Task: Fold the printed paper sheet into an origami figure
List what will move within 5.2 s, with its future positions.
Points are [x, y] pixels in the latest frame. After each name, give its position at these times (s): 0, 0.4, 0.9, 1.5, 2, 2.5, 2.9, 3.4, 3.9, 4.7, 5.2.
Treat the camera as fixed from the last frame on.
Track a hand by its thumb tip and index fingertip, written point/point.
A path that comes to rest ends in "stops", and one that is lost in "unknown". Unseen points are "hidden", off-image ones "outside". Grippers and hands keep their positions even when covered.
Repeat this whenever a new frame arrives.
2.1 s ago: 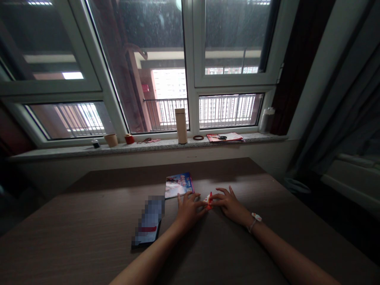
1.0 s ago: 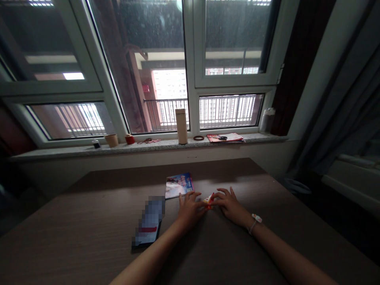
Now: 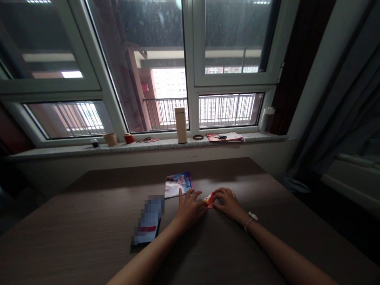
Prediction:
right hand: [213, 203]/[211, 200] [213, 205]/[212, 201] [214, 203]/[212, 202] [215, 204]/[209, 201] [214, 201]/[211, 201] [211, 202]/[211, 201] [210, 203]/[212, 201] [210, 204]/[212, 201] [212, 202]/[213, 195] [213, 199]/[214, 194] [215, 196]/[214, 194]

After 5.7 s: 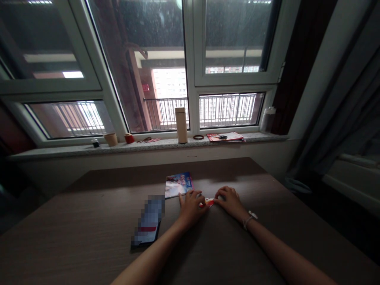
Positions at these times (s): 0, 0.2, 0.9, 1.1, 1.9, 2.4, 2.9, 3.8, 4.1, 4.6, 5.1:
right hand: [214, 199]/[215, 199] [215, 199]/[216, 199] [215, 198]/[215, 198] [218, 199]/[214, 194] [215, 200]/[213, 199] [216, 196]/[214, 195] [217, 197]/[214, 195] [218, 198]/[214, 197] [217, 196]/[215, 195] [218, 196]/[214, 191] [215, 199]/[211, 196]

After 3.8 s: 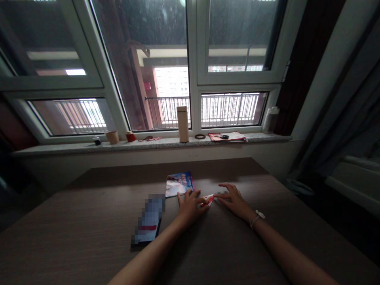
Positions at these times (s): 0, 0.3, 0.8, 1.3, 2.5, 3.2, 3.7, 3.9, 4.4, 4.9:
right hand: [219, 198]/[215, 197] [218, 196]/[216, 195] [220, 196]/[216, 191] [216, 199]/[213, 196] [215, 207]/[214, 199] [215, 206]/[212, 203] [215, 205]/[212, 204] [216, 200]/[215, 201] stops

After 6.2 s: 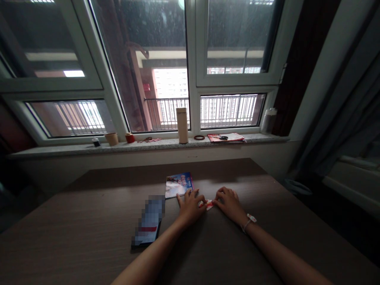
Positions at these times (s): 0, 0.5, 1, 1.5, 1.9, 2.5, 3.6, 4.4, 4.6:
right hand: [214, 198]/[215, 201] [211, 202]/[215, 202] [212, 205]/[216, 203] [210, 209]/[216, 203] [209, 206]/[216, 203] [210, 206]/[216, 203] [217, 200]/[216, 200] [220, 198]/[215, 198] [216, 201]/[213, 199]

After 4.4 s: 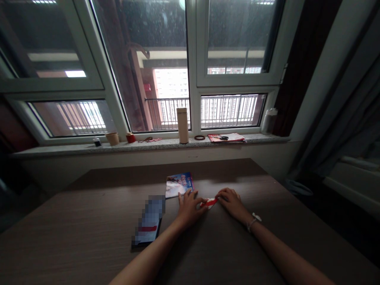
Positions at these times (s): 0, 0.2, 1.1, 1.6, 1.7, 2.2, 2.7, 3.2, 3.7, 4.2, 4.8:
right hand: [220, 198]/[215, 198] [216, 200]/[212, 199] [213, 210]/[210, 203] [213, 211]/[211, 207] [212, 210]/[211, 208] [213, 209]/[210, 209] [213, 208]/[211, 208] [212, 202]/[213, 205] [212, 201]/[214, 206] [211, 201]/[214, 206] [210, 203]/[214, 202]

